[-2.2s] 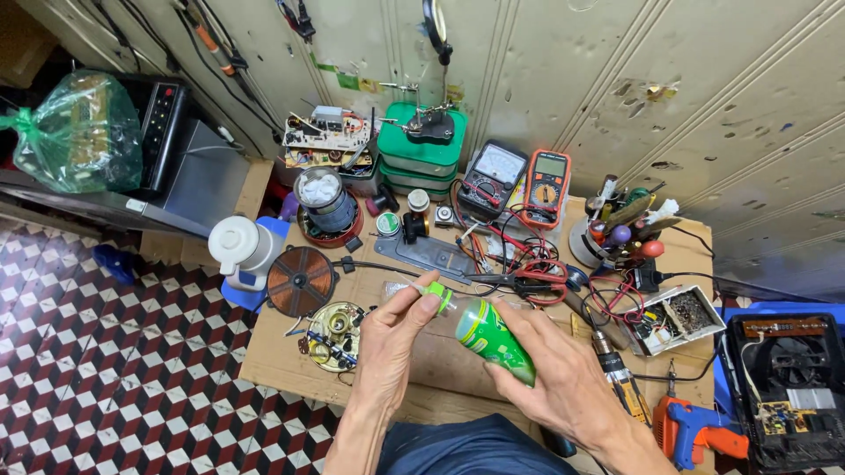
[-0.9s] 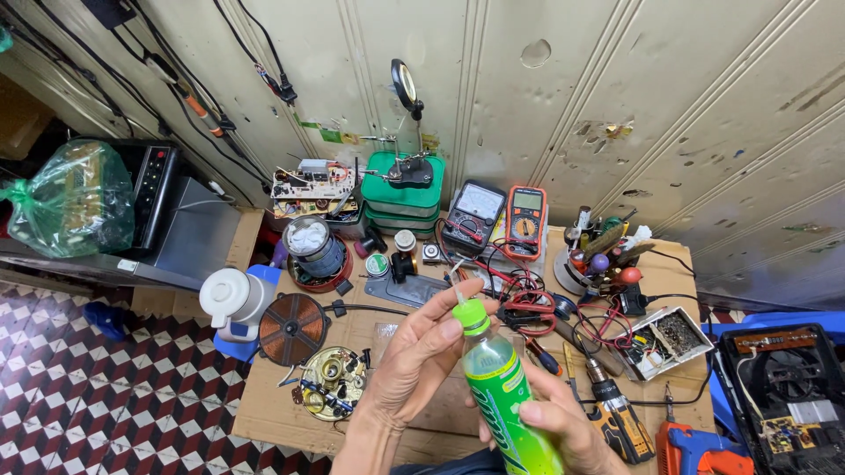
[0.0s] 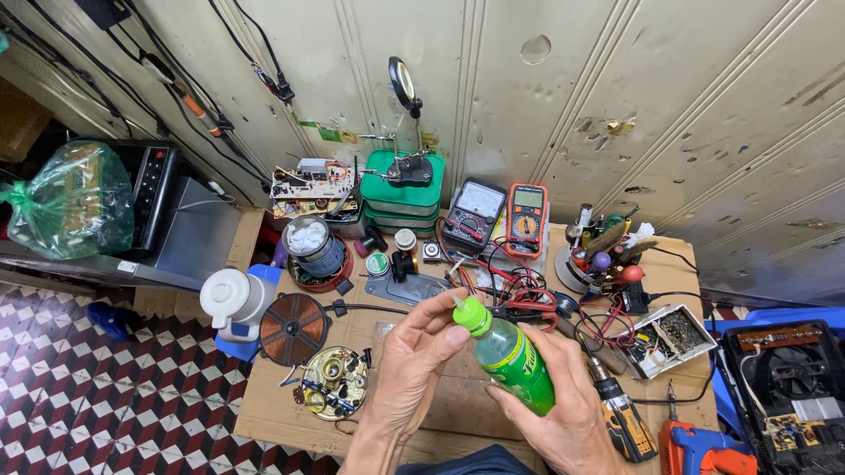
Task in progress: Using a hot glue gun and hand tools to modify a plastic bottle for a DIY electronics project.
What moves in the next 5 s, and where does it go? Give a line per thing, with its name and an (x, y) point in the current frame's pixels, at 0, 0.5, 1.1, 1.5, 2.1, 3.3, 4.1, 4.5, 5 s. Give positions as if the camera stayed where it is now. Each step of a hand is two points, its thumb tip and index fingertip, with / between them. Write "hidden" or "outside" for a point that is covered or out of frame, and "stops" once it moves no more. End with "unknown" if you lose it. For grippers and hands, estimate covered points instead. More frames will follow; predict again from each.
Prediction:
green plastic drink bottle: (515, 365) (510, 358) (585, 301) (550, 362) (558, 391) (464, 357) (458, 358) (458, 358) hidden
green bottle cap with thin nozzle: (470, 314) (487, 300) (574, 246) (548, 265) (548, 291) (473, 348) (462, 353) stops
left hand: (461, 333)/(463, 293) (487, 317)/(472, 287) (264, 432)/(260, 379) (409, 333)/(380, 299) (549, 307)/(519, 241) (420, 339)/(427, 311) (429, 332)/(444, 307) (451, 336)/(466, 305) (460, 340)/(471, 303)
right hand: (496, 393)/(527, 326) (484, 387)/(520, 322) (554, 320)/(602, 279) (572, 354)/(531, 320) (595, 362)/(518, 353) (459, 371)/(476, 331) (497, 325)/(493, 308) (477, 317)/(473, 305) (485, 315)/(484, 313)

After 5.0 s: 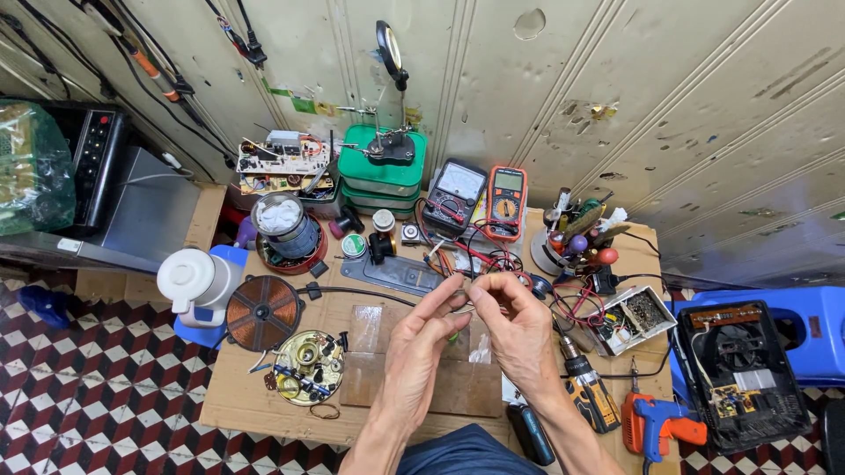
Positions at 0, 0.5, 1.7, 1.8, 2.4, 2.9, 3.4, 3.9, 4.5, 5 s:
green plastic drink bottle: hidden hidden (442, 342) (441, 335) (466, 323) (485, 329) (477, 335) (518, 396) (506, 421) (500, 433)
green bottle cap with thin nozzle: (454, 335) hidden (449, 335) (449, 327) (490, 271) (519, 279) (537, 296) (503, 306) (491, 324) (466, 337)
left hand: (450, 320)/(459, 282) (455, 325)/(461, 277) (455, 355)/(435, 310) (455, 348)/(440, 308) (493, 337)/(461, 284) (513, 348)/(471, 280) (502, 352)/(476, 280) (543, 406)/(478, 299) (454, 310)/(462, 296) (444, 313)/(454, 312)
right hand: (474, 294)/(472, 292) (465, 301)/(469, 279) (514, 358)/(505, 352) (502, 361)/(496, 352) (536, 282)/(513, 256) (543, 286)/(531, 242) (566, 307)/(550, 255) (517, 314)/(498, 287) (504, 329)/(482, 319) (477, 339)/(458, 335)

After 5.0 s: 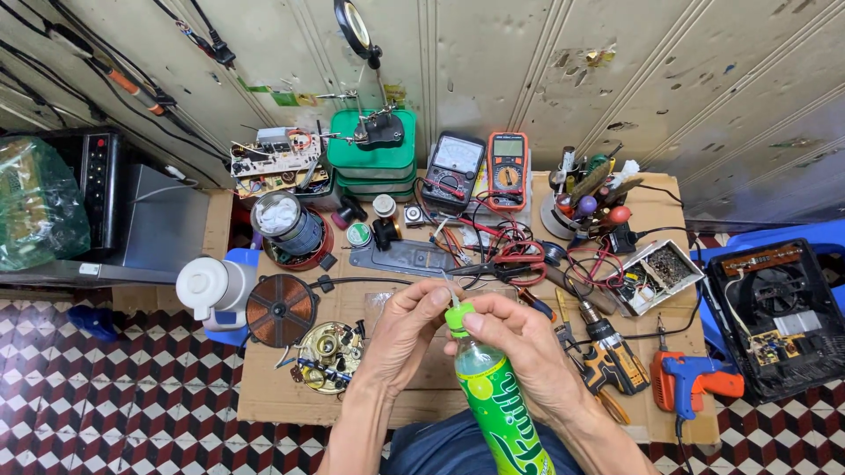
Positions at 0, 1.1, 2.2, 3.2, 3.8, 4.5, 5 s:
green plastic drink bottle: (502, 412) (490, 407) (483, 339) (480, 339) (469, 360) (441, 402) (410, 413)
green bottle cap with thin nozzle: (459, 318) (447, 320) (516, 272) (509, 269) (477, 280) (476, 302) (440, 337)
left hand: (440, 294)/(452, 292) (431, 298)/(437, 300) (507, 366)/(472, 295) (507, 362)/(473, 298) (498, 344)/(459, 282) (442, 350)/(482, 341) (408, 375)/(454, 390)
right hand: (473, 319)/(455, 316) (464, 315)/(440, 323) (537, 277)/(507, 250) (529, 272)/(493, 258) (500, 304)/(494, 293) (493, 306)/(486, 270) (456, 339)/(455, 310)

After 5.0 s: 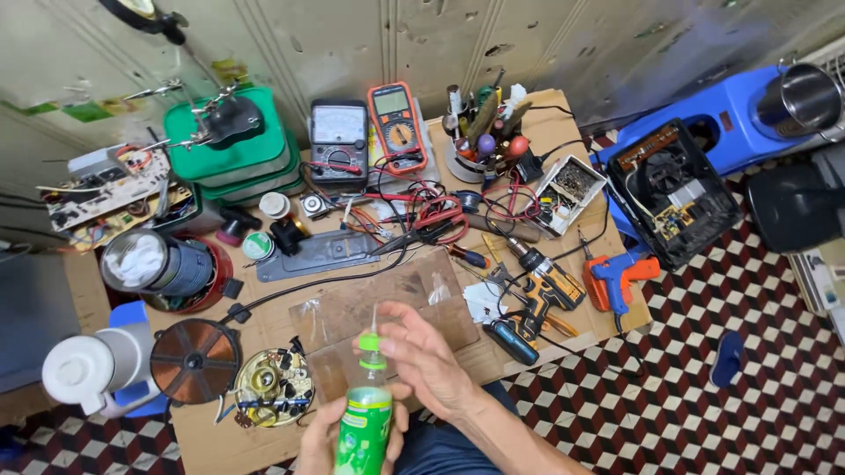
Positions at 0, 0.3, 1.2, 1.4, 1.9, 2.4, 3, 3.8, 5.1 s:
green plastic drink bottle: (363, 433) (364, 412) (407, 399) (430, 392) (431, 400) (481, 384) (485, 382) (467, 365) (475, 385)
green bottle cap with thin nozzle: (370, 342) (400, 306) stops
red and black handled scissors: (417, 231) (417, 231) (417, 231) (417, 231) (423, 240) (453, 256) stops
blue hot glue gun: (613, 274) (613, 274) (613, 274) (613, 274) (613, 274) (613, 274) (613, 263) (678, 247) (637, 259)
left hand: (348, 397)/(404, 387) (351, 370)/(384, 361) (392, 352)/(403, 348) (413, 350)/(423, 345) (408, 363)/(405, 349) (453, 324)/(458, 321) (470, 324)/(474, 329) (454, 315)/(459, 314) (445, 320)/(450, 319)
right hand: (383, 343)/(376, 309) (404, 311)/(412, 285) (525, 282)/(525, 270) (473, 240)/(462, 223) (454, 237)/(441, 218) (478, 285)/(485, 254) (616, 283)/(637, 274) (709, 271)/(687, 255) (631, 275)/(657, 262)

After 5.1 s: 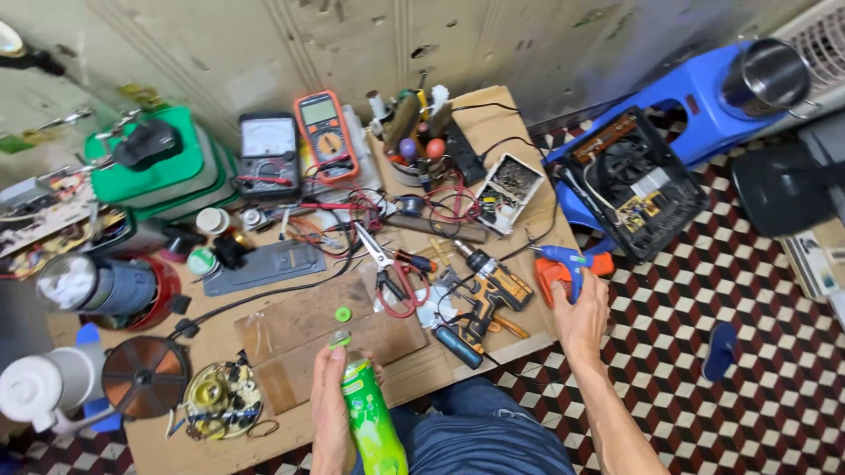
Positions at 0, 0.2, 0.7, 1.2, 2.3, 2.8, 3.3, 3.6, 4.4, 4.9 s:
green plastic drink bottle: (368, 416) (345, 439) outside outside outside outside outside (308, 436) (308, 420) (328, 408)
red and black handled scissors: (385, 268) (385, 268) (388, 295) (438, 370) (393, 388) (400, 387) (387, 386) (388, 304) (372, 294) (372, 294)
left hand: (336, 351)/(350, 347) (307, 381)/(323, 369) (259, 441)/(269, 403) (250, 446)/(278, 423) (240, 445)/(270, 423) (243, 445)/(272, 419) (257, 421)/(279, 411) (270, 397)/(293, 382) (272, 379)/(288, 360) (283, 377)/(308, 353)
right hand: (555, 284)/(582, 269) (438, 299)/(441, 287) (397, 321)/(401, 313) (429, 412)/(428, 352) (399, 445)/(401, 352) (414, 438)/(416, 355) (384, 441)/(408, 370) (376, 322)/(410, 315) (515, 266)/(515, 270) (500, 329)/(492, 312)

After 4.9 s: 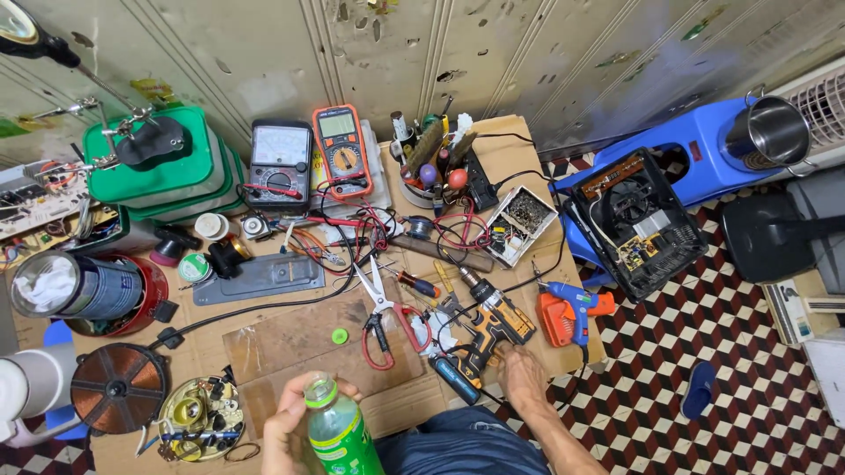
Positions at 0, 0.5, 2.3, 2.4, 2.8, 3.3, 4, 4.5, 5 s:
green plastic drink bottle: (341, 439) (350, 442) hidden hidden (330, 465) outside outside outside outside
dark green utility knife: hidden hidden hidden (420, 160) (524, 240) (397, 459) outside outside outside
right hand: (506, 362)/(499, 345) (504, 362)/(500, 346) (423, 130)/(421, 123) (425, 123)/(429, 115) (513, 263)/(507, 242) outside/(366, 456) outside/(347, 441) outside/(349, 452) outside/(352, 468)

